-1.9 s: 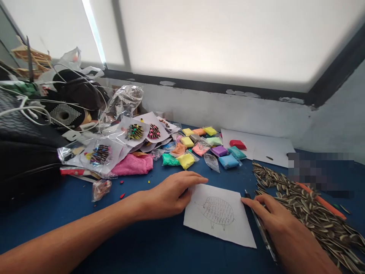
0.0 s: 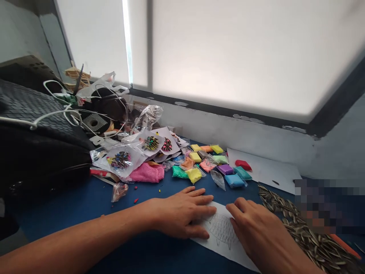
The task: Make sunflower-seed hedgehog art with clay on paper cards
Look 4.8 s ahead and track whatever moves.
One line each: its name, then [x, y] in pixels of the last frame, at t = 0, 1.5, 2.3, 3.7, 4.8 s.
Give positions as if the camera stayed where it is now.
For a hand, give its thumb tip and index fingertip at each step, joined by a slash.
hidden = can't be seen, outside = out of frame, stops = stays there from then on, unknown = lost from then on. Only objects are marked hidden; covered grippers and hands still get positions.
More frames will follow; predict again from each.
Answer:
plastic bag of yellow clay: [194, 175] [209, 198] [208, 205] [213, 192] [212, 198]
left hand: [211, 243]/[221, 214] [209, 198]/[215, 193] [215, 207]/[215, 206] [225, 195]/[217, 195] [229, 201]/[220, 201]
right hand: [244, 217]/[233, 222] [224, 198]/[223, 205] [215, 204]/[217, 214] [224, 195]/[224, 206] [219, 200]/[224, 205]

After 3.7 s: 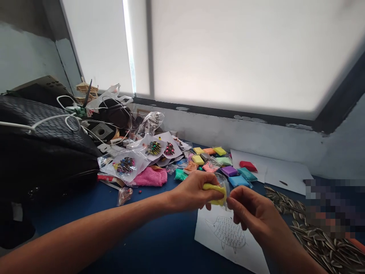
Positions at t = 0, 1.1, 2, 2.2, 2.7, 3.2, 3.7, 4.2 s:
plastic bag of yellow clay: [216, 194] [215, 200] [213, 202] [212, 202] [213, 207] [212, 207] [214, 203] [195, 182]
small piece of yellow clay: hidden hidden hidden hidden hidden hidden [225, 207] [212, 217]
left hand: [226, 196]/[219, 196] [231, 201]/[222, 202] [232, 197]/[220, 207] [230, 194]/[221, 206] [234, 202]/[224, 214] [234, 203]/[224, 212] [226, 206]/[223, 205] [198, 179]/[204, 176]
right hand: [225, 196]/[227, 208] [221, 201]/[227, 206] [221, 208]/[226, 208] [223, 206]/[218, 198] [227, 206]/[223, 209] [224, 208]/[223, 217] [222, 210]/[224, 219] [211, 213]/[210, 222]

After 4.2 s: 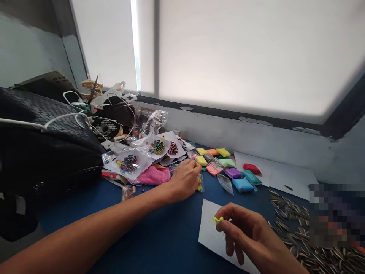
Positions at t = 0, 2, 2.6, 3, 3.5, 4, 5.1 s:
paper card with hedgehog drawing: [220, 234] [233, 238] [234, 255] [235, 256] [235, 258] [235, 255] [239, 245]
small piece of yellow clay: [218, 220] [255, 233] [264, 238] [262, 240] [260, 234] [262, 235] [243, 246]
left hand: [202, 180]/[208, 178] [212, 204]/[215, 202] [214, 220]/[210, 222] [216, 226]/[216, 228] [232, 220]/[244, 214] [232, 216]/[231, 217] outside/[238, 224]
right hand: [217, 216]/[215, 225] [251, 232]/[247, 230] [254, 235]/[262, 256] [251, 236]/[258, 254] [256, 234]/[251, 232] [257, 234]/[252, 234] [246, 250]/[242, 253]

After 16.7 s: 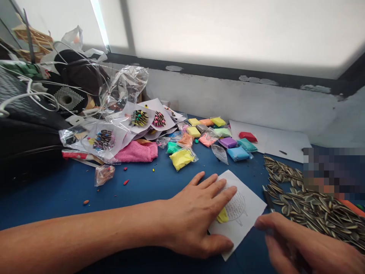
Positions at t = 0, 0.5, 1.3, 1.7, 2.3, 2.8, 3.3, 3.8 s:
paper card with hedgehog drawing: [236, 211] [237, 208] [233, 206] [232, 210] [226, 203] stops
small piece of yellow clay: [222, 216] [222, 216] [222, 216] [222, 216] [210, 207] stops
left hand: [232, 252]/[237, 189] [230, 251]/[240, 194] [218, 239]/[228, 182] [215, 238]/[224, 184] [219, 238]/[225, 185] [219, 239]/[225, 184] [218, 237]/[225, 184] [217, 236]/[224, 184]

